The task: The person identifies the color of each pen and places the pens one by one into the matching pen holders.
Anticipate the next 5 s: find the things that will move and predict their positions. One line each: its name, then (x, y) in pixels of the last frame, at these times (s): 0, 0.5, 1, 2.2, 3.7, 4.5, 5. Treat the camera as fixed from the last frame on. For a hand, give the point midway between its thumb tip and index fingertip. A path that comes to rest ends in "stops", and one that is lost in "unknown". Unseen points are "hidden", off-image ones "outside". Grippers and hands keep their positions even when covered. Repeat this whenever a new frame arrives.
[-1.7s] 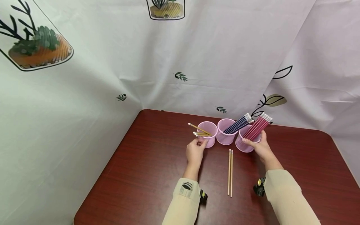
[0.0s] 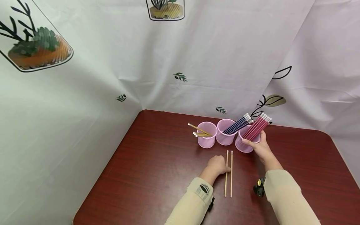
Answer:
yellow pencil: (226, 174) (226, 173) (227, 170) (225, 158) (222, 142) (216, 138) (205, 135)
left hand: (225, 171) (226, 171) (226, 169) (225, 155) (220, 141) (211, 133) (200, 132)

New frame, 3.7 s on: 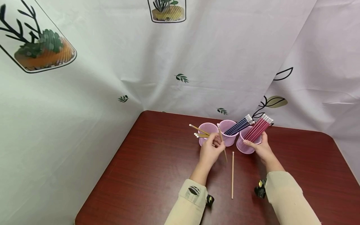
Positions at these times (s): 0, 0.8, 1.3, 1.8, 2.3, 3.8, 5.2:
yellow pencil: (223, 142) (217, 138) (207, 135) (199, 130) (204, 133) stops
left hand: (221, 141) (212, 134) (201, 133) (194, 131) (201, 135) (201, 138) (233, 170)

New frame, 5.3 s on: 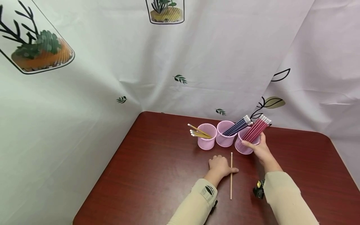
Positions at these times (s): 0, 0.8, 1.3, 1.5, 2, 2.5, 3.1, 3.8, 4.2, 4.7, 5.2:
yellow pencil: (231, 176) (230, 175) (229, 173) (228, 173) (229, 165) (227, 157) (226, 153) (223, 144) (221, 141) (216, 132) (209, 127)
left hand: (231, 171) (228, 171) (228, 170) (228, 170) (229, 162) (228, 154) (226, 149) (224, 142) (223, 138) (217, 130) (208, 125)

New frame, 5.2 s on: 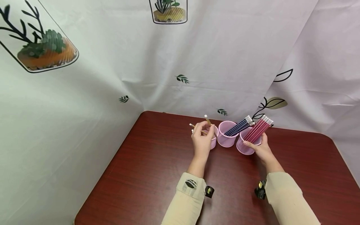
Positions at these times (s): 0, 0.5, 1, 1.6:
yellow pencil: (211, 127) (208, 135) (206, 137) (203, 136)
left hand: (210, 125) (211, 134) (207, 139) unknown

